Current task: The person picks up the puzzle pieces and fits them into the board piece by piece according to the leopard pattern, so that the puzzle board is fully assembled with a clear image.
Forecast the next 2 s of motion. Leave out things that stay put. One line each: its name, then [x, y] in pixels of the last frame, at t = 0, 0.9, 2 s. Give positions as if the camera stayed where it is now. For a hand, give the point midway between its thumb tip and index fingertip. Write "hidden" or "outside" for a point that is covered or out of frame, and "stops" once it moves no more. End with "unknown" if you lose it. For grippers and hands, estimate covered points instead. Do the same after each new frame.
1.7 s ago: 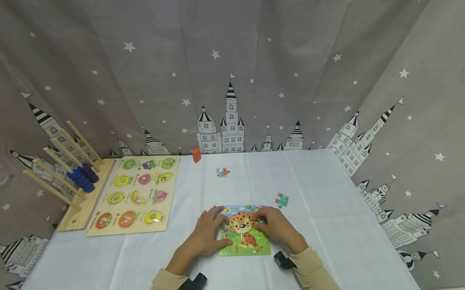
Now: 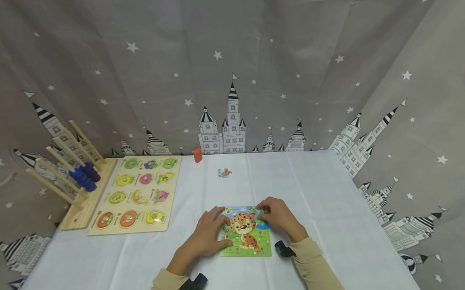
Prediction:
light blue and orange jigsaw piece: [225, 173] [224, 172] [234, 183]
right hand: [248, 214] [221, 174] [224, 181]

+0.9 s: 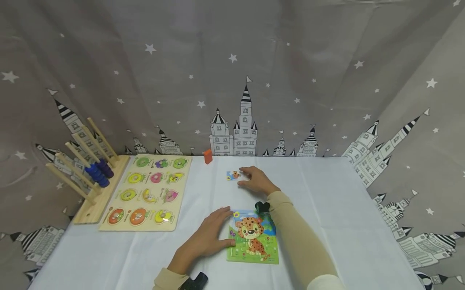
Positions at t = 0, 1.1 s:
light blue and orange jigsaw piece: [233, 175] [244, 186]

